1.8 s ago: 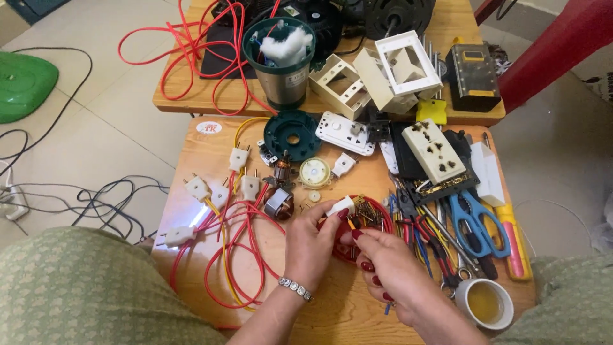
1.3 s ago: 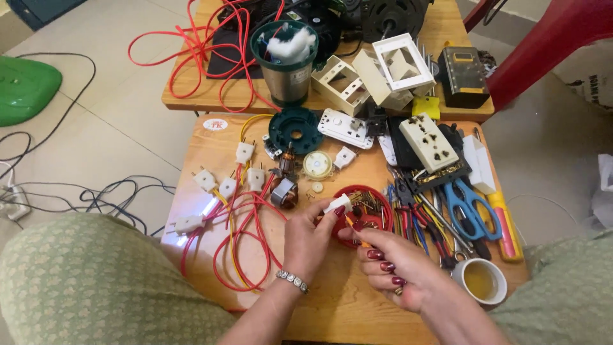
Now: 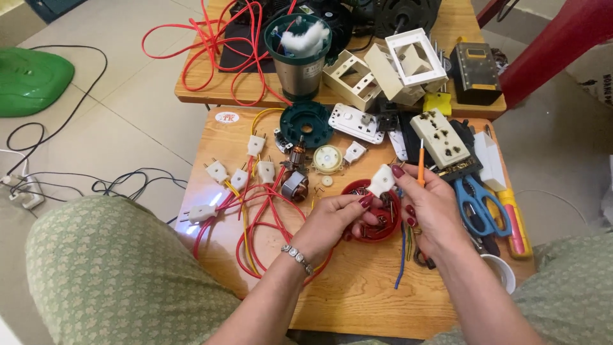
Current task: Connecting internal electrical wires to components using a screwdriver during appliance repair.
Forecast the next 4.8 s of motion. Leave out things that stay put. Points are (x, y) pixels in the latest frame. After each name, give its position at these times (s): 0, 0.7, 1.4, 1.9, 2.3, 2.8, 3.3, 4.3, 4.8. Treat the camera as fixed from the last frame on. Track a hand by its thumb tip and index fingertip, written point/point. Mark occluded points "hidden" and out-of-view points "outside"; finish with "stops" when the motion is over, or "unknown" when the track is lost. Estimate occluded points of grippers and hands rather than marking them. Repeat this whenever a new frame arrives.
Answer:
small orange screwdriver: (421, 169) (416, 169) (382, 179) (358, 186) (353, 189) (363, 202) (358, 194) (355, 202) (350, 200)
white two-pin plug with red cord: (380, 181) (374, 181) (347, 179) (328, 162) (333, 167) (335, 169) (338, 172) (341, 182) (334, 177)
left hand: (364, 201)/(373, 200) (354, 195)/(358, 198) (341, 191)/(341, 169) (324, 172)/(321, 164) (327, 174)/(327, 169) (332, 179)/(328, 168) (337, 185)/(337, 171) (334, 194)/(336, 183) (330, 186)/(333, 178)
right hand: (398, 169)/(398, 169) (390, 169)/(393, 171) (377, 176)/(371, 194) (367, 203)/(359, 183) (364, 204)/(352, 191) (371, 200)/(360, 194) (367, 210)/(356, 190) (366, 215)/(356, 205) (355, 214)/(346, 201)

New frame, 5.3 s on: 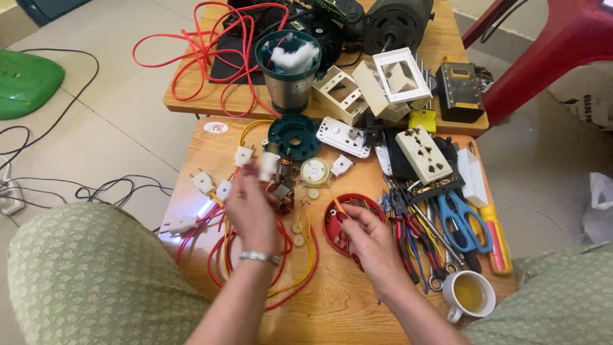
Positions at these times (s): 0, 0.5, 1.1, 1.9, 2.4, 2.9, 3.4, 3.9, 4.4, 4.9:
small orange screwdriver: (339, 207) (337, 208) (334, 211) (334, 208) (334, 208) (330, 206) (329, 209) (330, 209) (334, 203) (387, 169)
white two-pin plug with red cord: (268, 167) (237, 164) (251, 167) (259, 164) stops
left hand: (249, 173)/(258, 162) (242, 182)/(232, 164) (256, 185)/(245, 166) (288, 188)/(277, 166) (293, 192)/(286, 169) (295, 195)/(289, 171) (297, 196)/(292, 171) (298, 197)/(292, 171) (304, 197)/(305, 174) (337, 183)/(340, 160)
right hand: (345, 224)/(338, 208) (342, 224)/(336, 211) (338, 228)/(333, 214) (340, 223)/(334, 211) (340, 225)/(334, 215) (336, 222)/(330, 211) (335, 225)/(330, 213) (336, 225)/(331, 212) (343, 217)/(336, 211) (375, 181)/(373, 179)

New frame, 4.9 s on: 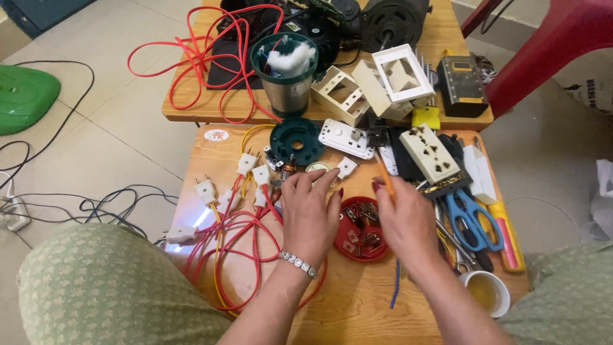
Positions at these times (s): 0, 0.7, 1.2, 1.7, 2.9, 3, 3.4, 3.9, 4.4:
small orange screwdriver: (386, 177) (385, 133) (380, 144) (370, 195) (352, 244) (347, 243) (346, 241) (400, 231) (384, 240)
black switch module: (378, 135) (379, 129) (361, 138) (346, 178) (322, 203) (321, 203) (321, 203) (317, 201) (313, 197)
red bowl of screws: (362, 228) (362, 228) (362, 228) (362, 228) (362, 228) (362, 228) (362, 228) (362, 228) (351, 237)
left hand: (337, 195)/(338, 171) (344, 192)/(347, 171) (344, 190)/(342, 167) (337, 185)/(339, 176) (310, 205)/(321, 196) (308, 205)/(321, 197) (308, 206)/(319, 196) (307, 201)/(319, 198) (300, 195)/(313, 186)
right hand: (375, 191)/(373, 188) (377, 143)/(405, 136) (368, 154)/(393, 148) (353, 204)/(368, 179) (367, 266)/(358, 243) (364, 265)/(355, 246) (362, 258)/(354, 243) (393, 244)/(396, 235) (381, 254)/(382, 238)

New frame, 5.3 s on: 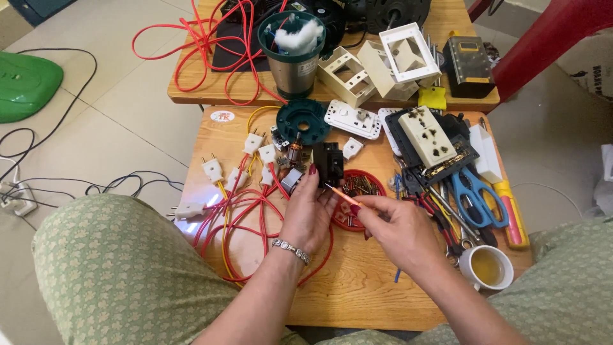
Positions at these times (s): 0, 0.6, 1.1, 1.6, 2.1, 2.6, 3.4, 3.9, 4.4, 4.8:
small orange screwdriver: (351, 200) (364, 206) (354, 199) (350, 197) (350, 199) (347, 202) (359, 208) (358, 207) (362, 206) (365, 205)
left hand: (312, 170)/(321, 162) (324, 170)/(325, 156) (317, 169)/(323, 157) (317, 168)/(322, 157) (325, 169)/(324, 156) (325, 176)/(329, 161) (325, 179)/(326, 164) (325, 180)/(325, 165) (325, 180)/(324, 165) (327, 174)/(323, 161)

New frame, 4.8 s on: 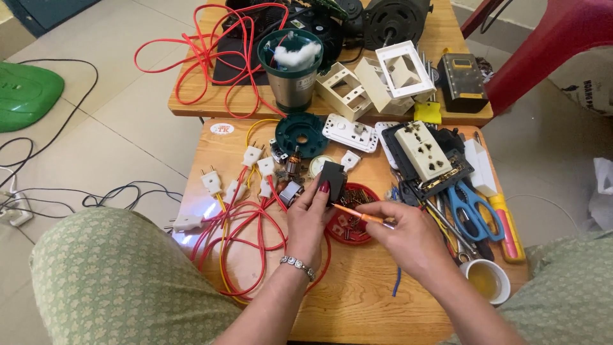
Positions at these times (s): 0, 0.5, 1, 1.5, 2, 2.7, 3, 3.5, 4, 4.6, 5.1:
right hand: (369, 230)/(360, 213) (367, 230)/(357, 213) (370, 226)/(362, 211) (375, 227)/(361, 230) (374, 226)/(365, 219) (380, 224)/(368, 235) (379, 228)/(368, 210) (379, 225)/(368, 219) (378, 223)/(368, 224) (378, 228)/(368, 210) (377, 228)/(369, 210)

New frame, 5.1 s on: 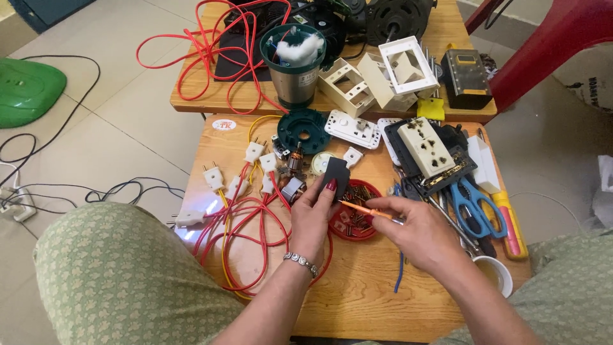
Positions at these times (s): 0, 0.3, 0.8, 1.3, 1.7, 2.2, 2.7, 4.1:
small orange screwdriver: (370, 212) (369, 212) (370, 211) (370, 211) (366, 203) (357, 206) (357, 209) (359, 215)
left hand: (333, 184)/(326, 175) (333, 183)/(325, 175) (333, 183)/(325, 175) (329, 181)/(325, 176) (315, 181)/(325, 180) (315, 180)/(329, 182) (320, 181)/(329, 181) (330, 186)/(331, 181)
right hand: (378, 225)/(369, 207) (378, 226)/(368, 209) (381, 223)/(368, 205) (379, 223)/(368, 206) (384, 219)/(378, 206) (373, 219)/(369, 209) (377, 218)/(366, 220) (369, 226)/(363, 213)

